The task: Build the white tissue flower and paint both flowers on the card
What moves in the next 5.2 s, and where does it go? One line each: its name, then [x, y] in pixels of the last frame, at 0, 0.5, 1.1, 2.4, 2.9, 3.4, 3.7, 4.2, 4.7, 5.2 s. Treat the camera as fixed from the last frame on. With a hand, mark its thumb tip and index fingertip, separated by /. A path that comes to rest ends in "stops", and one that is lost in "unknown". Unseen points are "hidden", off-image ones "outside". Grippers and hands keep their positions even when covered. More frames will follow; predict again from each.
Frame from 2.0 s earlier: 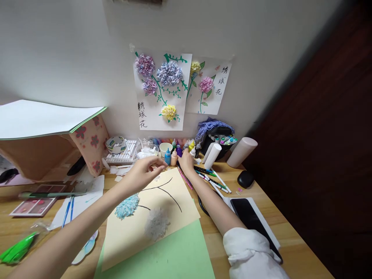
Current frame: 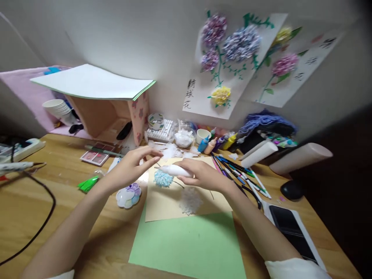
white paint squeeze bottle: [176, 170] [132, 166] [126, 170] [127, 171] [127, 174] [127, 174] [128, 174] [128, 174] [130, 173] [148, 161]
left hand: [161, 159]/[164, 158] [127, 177]/[128, 167] [118, 181]/[122, 178] [120, 182]/[121, 179] [120, 182]/[121, 180] [119, 182]/[120, 181] [120, 182]/[120, 181] [119, 182]/[120, 181] [121, 182]/[123, 179] [106, 163]/[114, 161]
right hand: [180, 178]/[173, 170] [119, 175]/[134, 168] [110, 179]/[128, 171] [112, 181]/[128, 172] [112, 184]/[129, 176] [109, 186]/[129, 176] [110, 186]/[129, 176] [110, 186]/[129, 176] [113, 185]/[132, 174] [144, 150]/[150, 157]

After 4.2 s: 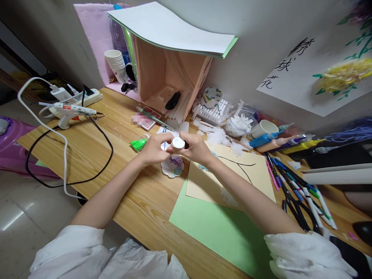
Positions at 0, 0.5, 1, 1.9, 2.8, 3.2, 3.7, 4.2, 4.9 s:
white paint squeeze bottle: [178, 144] [179, 143] [199, 138] [273, 151] hidden hidden [298, 153] stops
left hand: [170, 149]/[172, 149] [172, 150]/[175, 148] [166, 127]/[171, 128] [345, 162]/[321, 153] unknown
right hand: [167, 151]/[185, 147] [169, 151]/[188, 146] [207, 124]/[207, 134] [294, 155]/[293, 163] [312, 194]/[307, 197] [301, 194]/[304, 202] [269, 190]/[266, 195] [231, 172]/[223, 175] [165, 146]/[166, 147]

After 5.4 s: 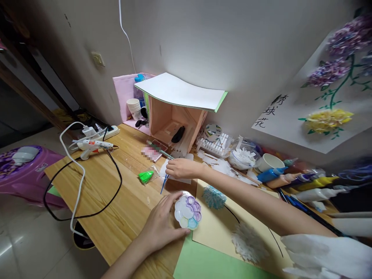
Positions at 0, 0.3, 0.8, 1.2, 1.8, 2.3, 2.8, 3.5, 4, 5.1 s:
flower-shaped paint palette: [188, 212] [198, 208] [258, 184] [268, 195] [268, 197] stops
thin blue paintbrush: [167, 176] [203, 167] outside outside [365, 207] [358, 208] [352, 203] stops
left hand: [188, 231]/[184, 195] [197, 226]/[193, 189] [248, 197]/[250, 165] [257, 208]/[262, 176] [257, 210]/[263, 178] [258, 212]/[265, 180] [259, 215]/[266, 183] stops
right hand: [169, 174]/[171, 176] [205, 169]/[202, 170] outside outside/[352, 201] [354, 210]/[340, 203] [345, 209]/[331, 204] [345, 205]/[330, 202] [346, 205]/[330, 202] [346, 205]/[331, 203] [345, 203]/[332, 199]

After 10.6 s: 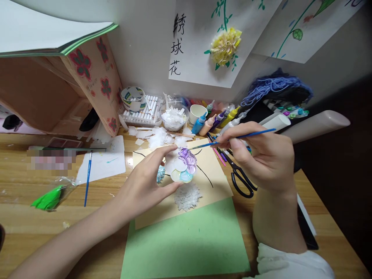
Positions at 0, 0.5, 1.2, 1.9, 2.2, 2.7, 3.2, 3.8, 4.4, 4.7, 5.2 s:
thin blue paintbrush: [231, 139] [231, 140] [230, 142] [229, 142] [230, 143] [236, 139] [239, 125] [241, 123] [249, 124] [249, 127] [261, 130]
right hand: [230, 143]/[219, 145] [229, 144]/[219, 147] [227, 145]/[216, 148] [228, 144]/[216, 146] [229, 145]/[218, 146] [234, 139]/[224, 145] [244, 118]/[237, 122] [248, 113]/[243, 117] [253, 115]/[249, 120] [251, 118]/[245, 122] [260, 123]/[247, 130]

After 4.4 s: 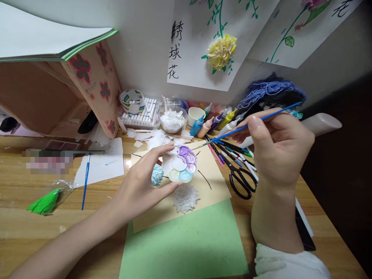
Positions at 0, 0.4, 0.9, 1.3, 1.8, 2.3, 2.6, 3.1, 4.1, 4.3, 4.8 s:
flower-shaped paint palette: [180, 164] [179, 164] [179, 163] [179, 163] [179, 163] [179, 162] [179, 162] [179, 163] [176, 162] [143, 173] [98, 201]
thin blue paintbrush: [244, 127] [244, 130] [255, 133] [256, 144] [257, 160] [260, 169] [263, 166] [249, 140] [250, 126] [248, 128] [225, 181]
left hand: [177, 181]/[177, 147] [177, 180]/[175, 147] [178, 180]/[175, 147] [177, 180]/[174, 146] [178, 180]/[174, 147] [178, 180]/[174, 146] [178, 180]/[174, 147] [178, 180]/[175, 147] [175, 179]/[172, 146] [144, 189]/[135, 159] [103, 208]/[87, 191]
right hand: [248, 118]/[244, 123] [246, 121]/[240, 125] [255, 126]/[242, 133] unknown

